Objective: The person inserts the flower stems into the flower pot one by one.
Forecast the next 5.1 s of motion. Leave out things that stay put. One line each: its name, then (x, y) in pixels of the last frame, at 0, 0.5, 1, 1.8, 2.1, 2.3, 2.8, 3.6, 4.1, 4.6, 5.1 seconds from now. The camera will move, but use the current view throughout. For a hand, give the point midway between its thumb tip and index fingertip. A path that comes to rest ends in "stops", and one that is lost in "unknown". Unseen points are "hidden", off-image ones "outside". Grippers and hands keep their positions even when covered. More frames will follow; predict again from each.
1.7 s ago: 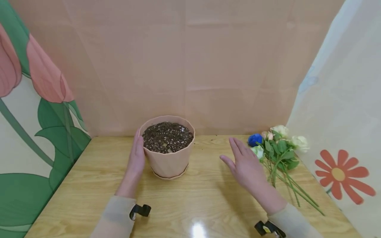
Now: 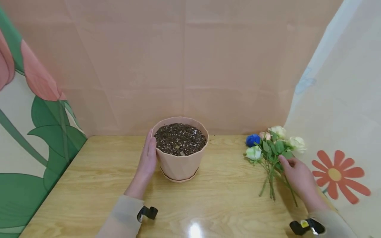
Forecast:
round white rose with small leaves: (288, 152) (285, 155) (284, 155) (284, 153) (284, 154) (282, 152) (280, 144) (271, 124) (260, 107) (244, 79) (216, 65)
right hand: (291, 159) (285, 166) (284, 165) (286, 160) (288, 161) (289, 160) (289, 153) (277, 142) (261, 129) (247, 107) (217, 96)

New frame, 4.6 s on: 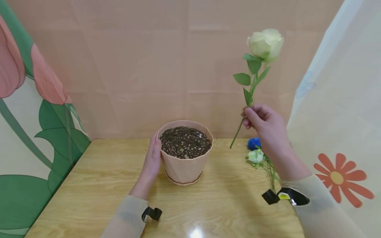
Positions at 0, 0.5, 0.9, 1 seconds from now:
round white rose with small leaves: (253, 87) (226, 74) (198, 81) (193, 82)
right hand: (251, 111) (223, 101) (200, 105) (195, 106)

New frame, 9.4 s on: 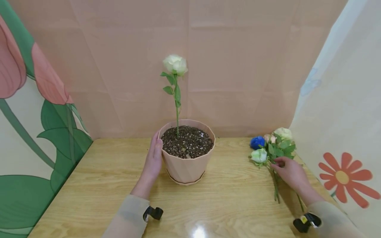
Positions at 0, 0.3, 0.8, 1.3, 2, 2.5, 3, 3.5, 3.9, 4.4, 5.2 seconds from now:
peach rose with dark stem: (271, 149) (272, 150) (272, 149) (275, 145) (266, 111) (247, 100) (221, 88) (212, 76) (197, 87) (190, 94) (186, 97)
right hand: (281, 163) (280, 164) (281, 163) (282, 154) (268, 132) (247, 120) (224, 107) (211, 99) (199, 105) (194, 110) (191, 115)

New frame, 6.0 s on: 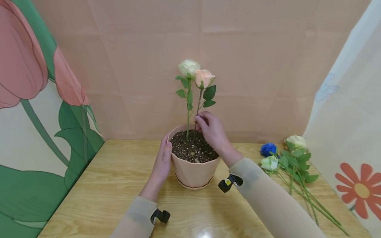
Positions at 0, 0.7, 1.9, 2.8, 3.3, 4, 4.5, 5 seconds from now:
large cream rose with broad leaves: (295, 159) (295, 159) (295, 159) (295, 159) (295, 159) (295, 159) (295, 159) (290, 165)
right hand: (203, 119) (208, 113) (255, 129) (284, 149) (291, 162) (296, 177) (297, 184) (297, 187)

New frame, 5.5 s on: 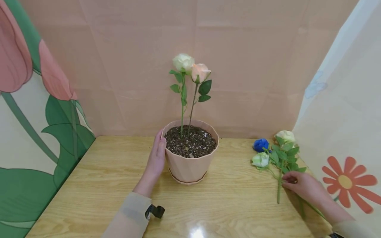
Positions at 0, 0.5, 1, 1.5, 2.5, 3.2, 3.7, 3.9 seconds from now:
large cream rose with broad leaves: (283, 157) (283, 158) (283, 153) (284, 154) (296, 123) (284, 90) (264, 66) (256, 63)
right hand: (288, 181) (288, 180) (288, 175) (290, 175) (289, 154) (270, 130) (251, 112) (244, 107)

